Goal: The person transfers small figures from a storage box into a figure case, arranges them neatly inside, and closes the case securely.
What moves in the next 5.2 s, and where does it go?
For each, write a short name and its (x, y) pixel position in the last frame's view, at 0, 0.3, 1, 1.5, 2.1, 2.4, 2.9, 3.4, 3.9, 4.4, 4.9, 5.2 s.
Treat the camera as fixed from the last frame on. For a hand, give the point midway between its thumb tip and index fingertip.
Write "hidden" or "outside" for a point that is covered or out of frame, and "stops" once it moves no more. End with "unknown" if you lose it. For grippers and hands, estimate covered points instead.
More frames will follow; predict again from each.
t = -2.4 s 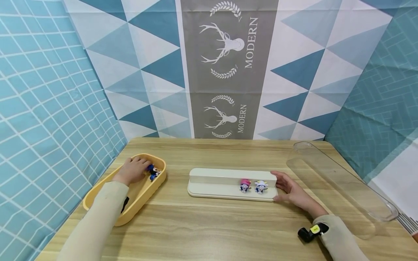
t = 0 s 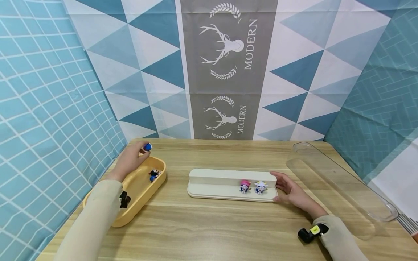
small figure with purple hat: (148, 147) (149, 140) (160, 135) (171, 137) (182, 146) (190, 150) (196, 156) (201, 161) (211, 166) (219, 171) (225, 175) (225, 176)
left hand: (144, 148) (145, 141) (155, 137) (165, 142) (179, 151) (185, 154) (191, 157) (197, 161) (210, 165) (218, 172) (223, 177) (224, 177)

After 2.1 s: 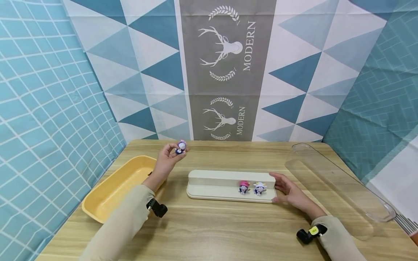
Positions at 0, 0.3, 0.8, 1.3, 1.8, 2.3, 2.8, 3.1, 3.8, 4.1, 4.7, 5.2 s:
small figure with purple hat: (182, 146) (189, 151) (196, 156) (200, 162) (210, 167) (218, 172) (224, 176) (224, 177) (227, 182) (229, 184) (229, 188) (229, 188)
left hand: (178, 152) (184, 155) (191, 158) (196, 162) (209, 166) (218, 173) (222, 178) (223, 178) (226, 182) (227, 185) (228, 190) (227, 191)

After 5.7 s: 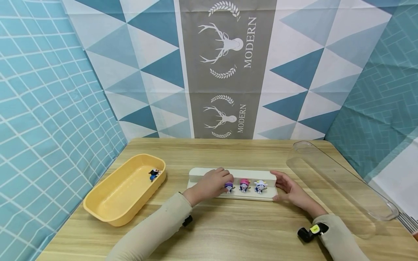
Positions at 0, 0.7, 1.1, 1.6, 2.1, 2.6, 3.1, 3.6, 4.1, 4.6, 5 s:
left hand: (227, 188) (226, 184) (227, 184) (224, 185) (216, 183) (206, 178) (194, 172) (184, 164) (172, 161) (164, 160) (158, 161)

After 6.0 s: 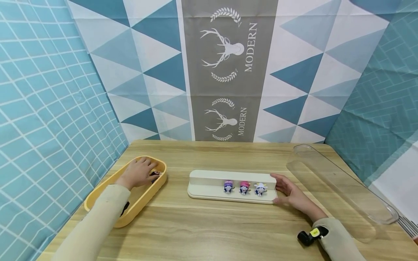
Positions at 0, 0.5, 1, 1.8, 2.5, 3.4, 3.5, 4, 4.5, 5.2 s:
small figure with black and red hat: (155, 173) (155, 173) (154, 174) (153, 176) (147, 178) (144, 178) (144, 174) (144, 161) (145, 150) (173, 149)
left hand: (153, 171) (150, 178) (150, 179) (150, 178) (144, 173) (143, 176) (142, 172) (139, 156) (139, 147) (168, 146)

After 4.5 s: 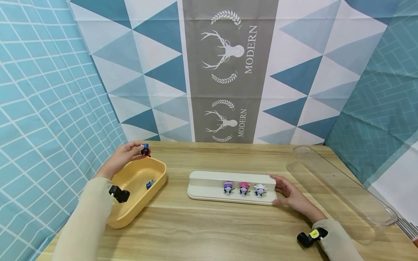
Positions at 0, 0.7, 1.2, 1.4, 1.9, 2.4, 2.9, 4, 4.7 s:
small figure with black and red hat: (146, 150) (173, 150) (187, 156) (193, 160) (202, 166) (206, 173) (210, 177) (212, 183) (215, 186)
left hand: (139, 147) (168, 146) (185, 149) (189, 155) (194, 166) (201, 174) (210, 177) (209, 184) (213, 187)

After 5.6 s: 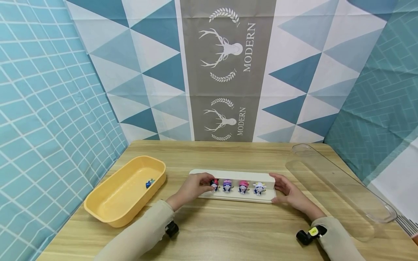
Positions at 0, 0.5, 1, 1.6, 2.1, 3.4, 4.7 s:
left hand: (211, 185) (206, 182) (195, 180) (181, 176) (165, 173) (147, 183) (141, 180)

